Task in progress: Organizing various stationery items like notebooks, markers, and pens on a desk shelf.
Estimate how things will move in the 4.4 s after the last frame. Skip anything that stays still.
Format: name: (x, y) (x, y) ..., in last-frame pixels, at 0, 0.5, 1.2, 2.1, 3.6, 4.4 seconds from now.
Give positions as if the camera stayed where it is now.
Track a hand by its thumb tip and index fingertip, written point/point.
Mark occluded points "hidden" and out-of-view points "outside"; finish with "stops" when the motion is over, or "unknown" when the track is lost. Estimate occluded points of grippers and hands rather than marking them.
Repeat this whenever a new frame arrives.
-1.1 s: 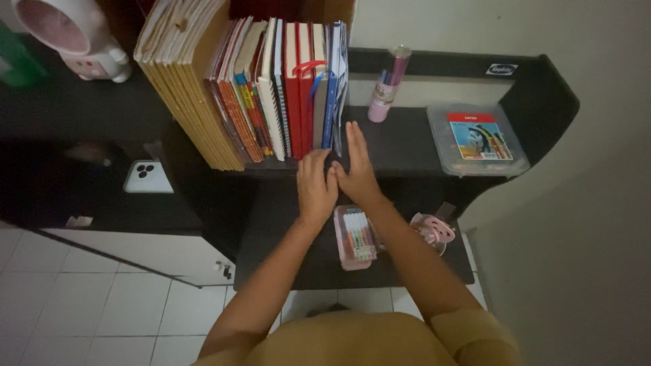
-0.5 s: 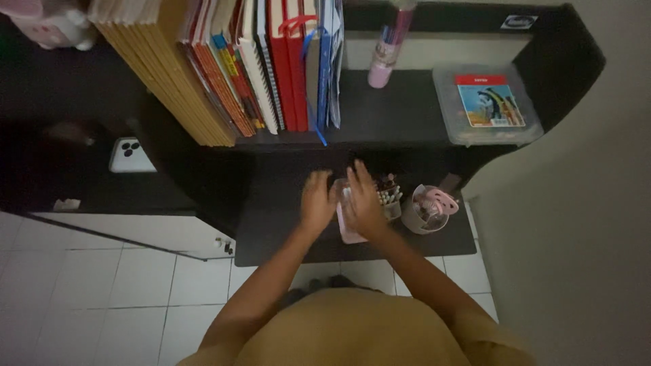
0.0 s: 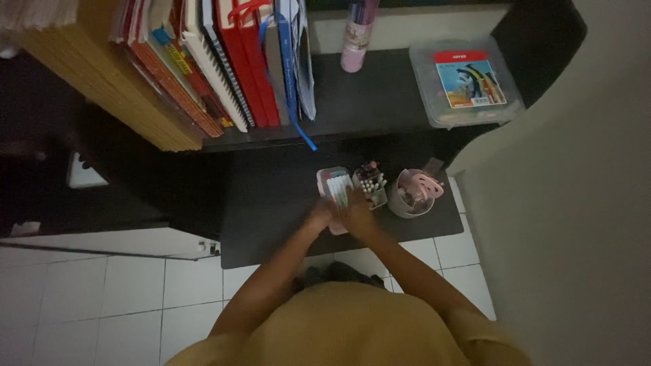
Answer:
pack of white markers: (340, 191) (335, 192) (303, 202) hidden hidden hidden
small clear case with red and blue label: (335, 187) (335, 187) (341, 189) (305, 200) (297, 206) (297, 206)
pink pencil case: (335, 204) (335, 204) (335, 204) (335, 204) (338, 182) (452, 90)
left hand: (339, 203)/(342, 206) (334, 203)/(329, 196) (296, 208)/(297, 204) (299, 211)/(297, 208) (326, 192)/(325, 166) (416, 62)/(408, 64)
right hand: (331, 211)/(347, 187) (339, 212)/(345, 204) (342, 210)/(345, 193) (314, 220)/(313, 197) (349, 165)/(354, 152) (491, 112)/(482, 100)

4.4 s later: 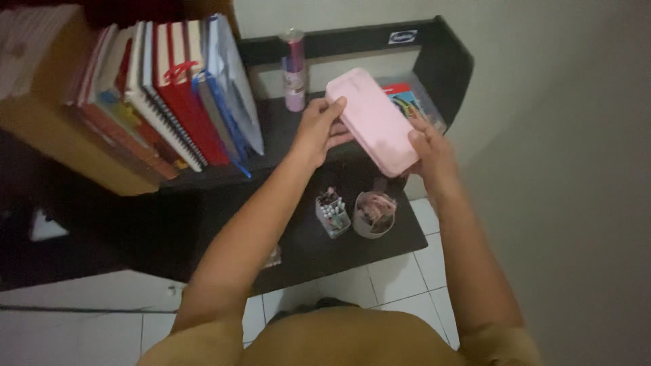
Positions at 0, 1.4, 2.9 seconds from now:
pink pencil case: (372, 121) (406, 92) (377, 98)
pale blue folder with papers: (238, 86) (238, 86) (229, 70)
left hand: (341, 100)/(340, 102) (386, 132)/(380, 104) (247, 117)/(220, 88)
right hand: (410, 136)/(405, 126) (403, 122)/(415, 98) (227, 140)/(235, 97)

